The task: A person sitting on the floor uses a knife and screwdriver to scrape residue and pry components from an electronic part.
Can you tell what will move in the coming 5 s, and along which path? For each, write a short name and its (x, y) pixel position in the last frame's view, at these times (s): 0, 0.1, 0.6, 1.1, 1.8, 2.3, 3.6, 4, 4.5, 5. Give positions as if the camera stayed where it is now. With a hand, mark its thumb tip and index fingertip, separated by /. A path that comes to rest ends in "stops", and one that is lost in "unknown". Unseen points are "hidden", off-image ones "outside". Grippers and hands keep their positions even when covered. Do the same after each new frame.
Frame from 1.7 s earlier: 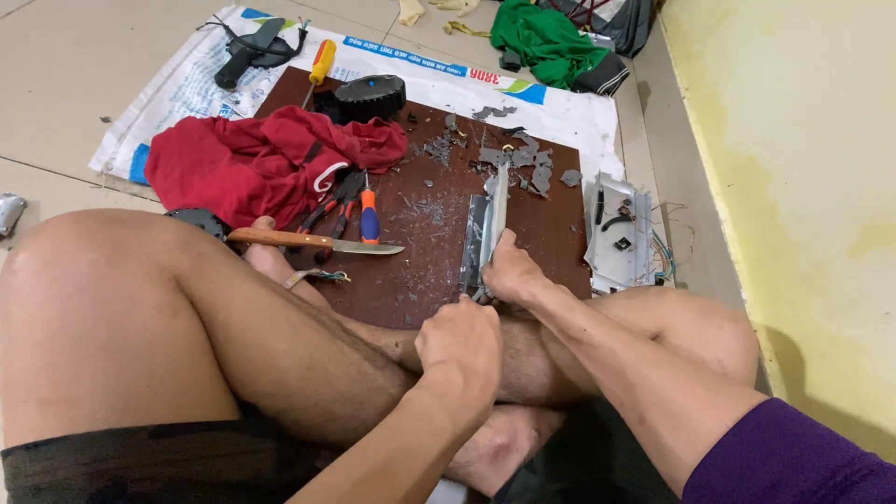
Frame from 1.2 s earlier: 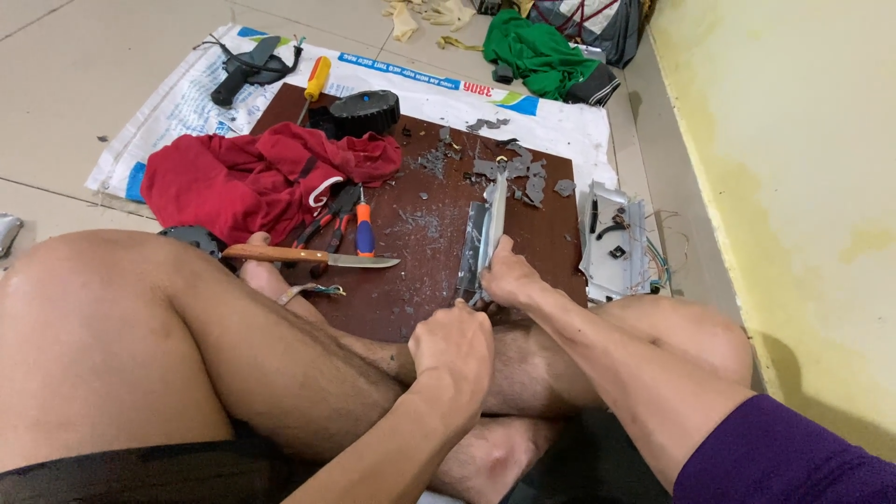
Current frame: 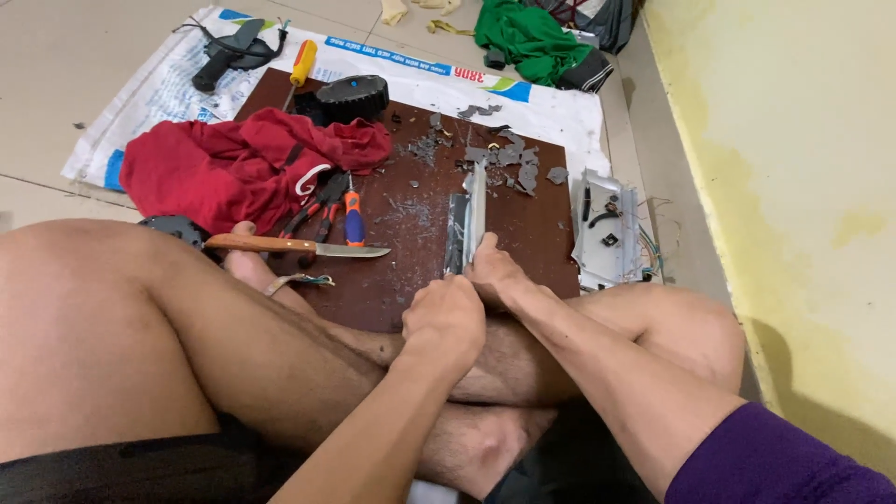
silver metal casing: (468, 232) (471, 232) (485, 232) (487, 233) (471, 233) (471, 233) (475, 240) (472, 237) (482, 231) (466, 237)
metal scraping screwdriver: (455, 267) (455, 266) (472, 222) (475, 211) (463, 248) (453, 277) (464, 264) (465, 243) (470, 221) (463, 229)
left hand: (454, 298)/(449, 294) (457, 298)/(448, 287) (477, 246)/(468, 256) (465, 231)/(456, 242) (452, 249)/(457, 260) (444, 329)/(439, 297) (462, 265)/(453, 288) (465, 268)/(468, 287) (464, 254)/(464, 260) (433, 248)/(429, 252)
right hand: (468, 267)/(486, 253) (467, 265)/(487, 252) (474, 274)/(497, 256) (480, 265)/(501, 258) (472, 274)/(495, 261) (475, 272)/(494, 263) (479, 270)/(495, 278) (470, 266)/(489, 267) (467, 277)/(482, 276) (466, 279)/(483, 279)

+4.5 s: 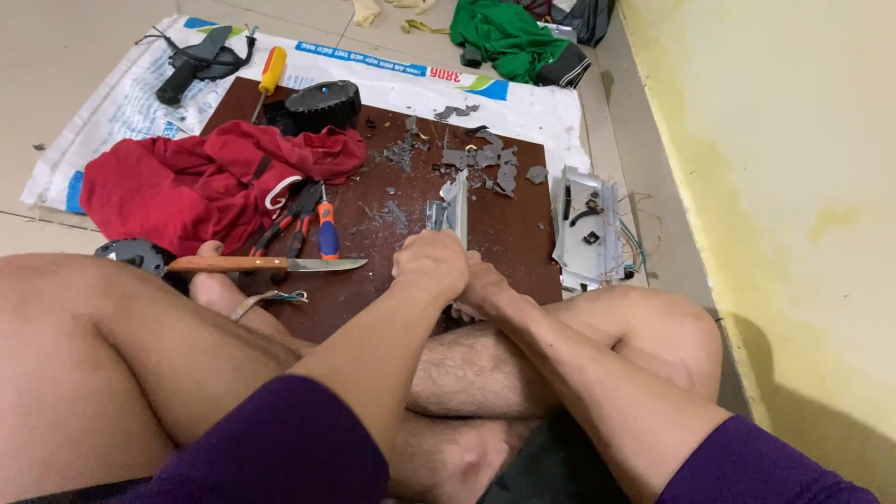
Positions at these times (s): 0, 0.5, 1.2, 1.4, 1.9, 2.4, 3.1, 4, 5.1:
silver metal casing: (454, 231) (438, 238) (433, 239) (431, 236) (441, 246) (438, 240) (442, 245) (463, 250) (456, 251)
metal scraping screwdriver: (441, 221) (434, 230) (423, 244) (420, 248) (423, 225) (424, 221) (406, 269) (463, 285) (431, 308)
left hand: (436, 256)/(437, 261) (403, 252)/(400, 256) (412, 280)/(423, 289) (421, 292)/(420, 298) (415, 251)/(412, 263) (418, 247)/(417, 267) (393, 305)/(391, 291) (476, 318)/(468, 310) (423, 348)/(426, 323)
right hand: (440, 279)/(457, 276) (440, 281)/(457, 280) (435, 291)/(454, 277) (428, 285)/(450, 272) (436, 288)/(456, 282) (435, 289)/(451, 277) (453, 278)/(473, 265) (481, 294)/(491, 287) (472, 285)/(485, 277)

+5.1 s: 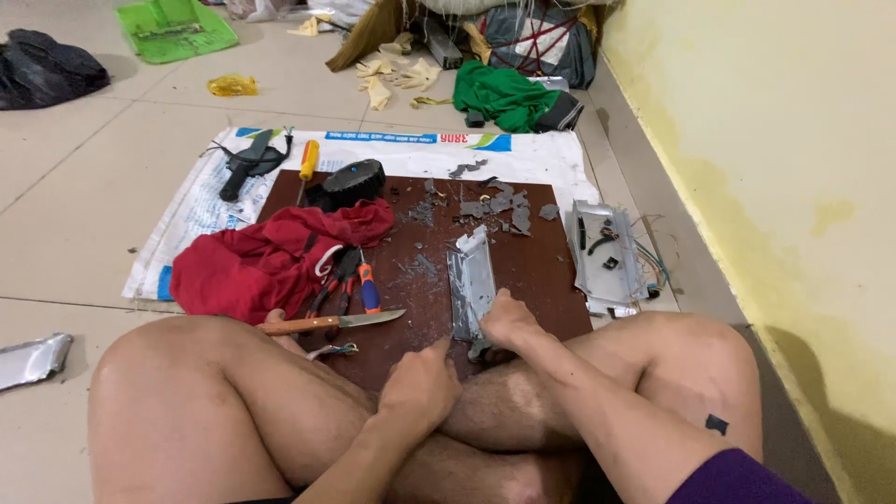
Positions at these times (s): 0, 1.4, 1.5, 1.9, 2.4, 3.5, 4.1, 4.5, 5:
silver metal casing: (472, 287) (463, 278) (464, 284) (461, 289) (467, 295) (469, 293) (456, 288) stops
metal scraping screwdriver: (449, 336) (453, 311) (452, 302) (450, 311) (454, 316) (466, 313) (441, 292) (444, 290) (445, 311)
left hand: (446, 371)/(448, 350) (450, 333)/(454, 356) (451, 332)/(451, 343) (454, 353)/(451, 357) (455, 381)/(454, 375) (466, 343)/(470, 360) (432, 305)/(433, 332) (444, 313)/(446, 331) (447, 333)/(444, 347)
right hand: (489, 316)/(502, 308) (474, 316)/(491, 292) (479, 319)/(494, 303) (468, 321)/(491, 319) (475, 326)/(495, 324) (480, 333)/(505, 304) (473, 320)/(485, 306) (473, 320)/(482, 306) (458, 326)/(482, 303)

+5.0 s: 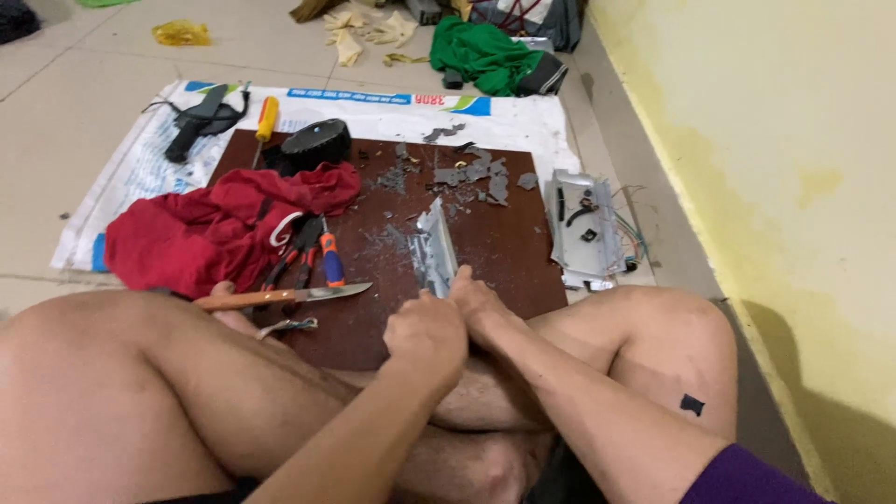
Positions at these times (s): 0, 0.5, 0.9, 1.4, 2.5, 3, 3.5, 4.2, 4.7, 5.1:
metal scraping screwdriver: (428, 284) (425, 261) (426, 254) (428, 265) (418, 248) (423, 271) (423, 261) (421, 270) (424, 254) (424, 240)
left hand: (430, 307)/(427, 321) (418, 284)/(429, 299) (421, 276)/(431, 290) (426, 286)/(434, 299) (414, 270)/(418, 287) (414, 298)/(407, 302) (417, 284)/(425, 297) (413, 288)/(420, 307) (412, 279)/(416, 292) (417, 259)/(421, 274)
right hand: (442, 299)/(467, 276) (454, 297)/(467, 277) (454, 310)/(467, 282) (450, 305)/(470, 281) (447, 315)/(459, 292) (452, 305)/(468, 282) (451, 311)/(461, 291) (449, 315)/(467, 284) stops

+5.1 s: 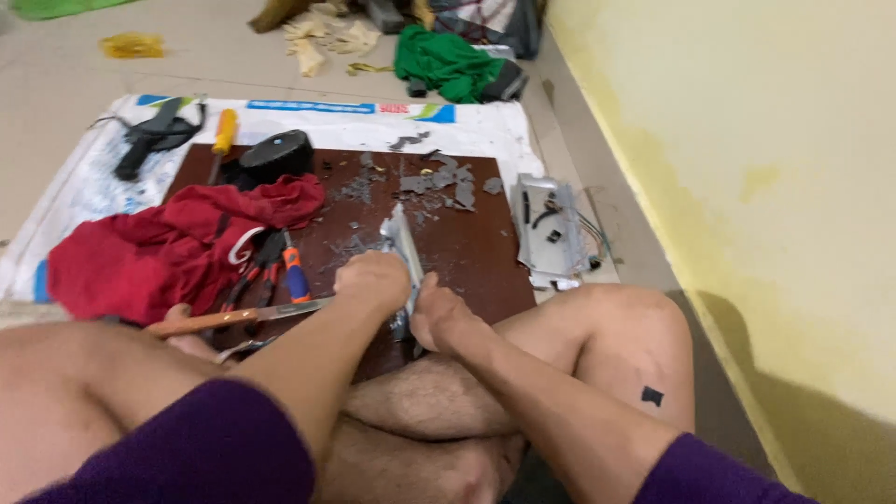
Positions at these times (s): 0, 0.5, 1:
metal scraping screwdriver: (389, 248) (390, 272) (385, 265)
left hand: (383, 267)/(388, 282) (385, 297)/(385, 303) (379, 282)/(379, 288)

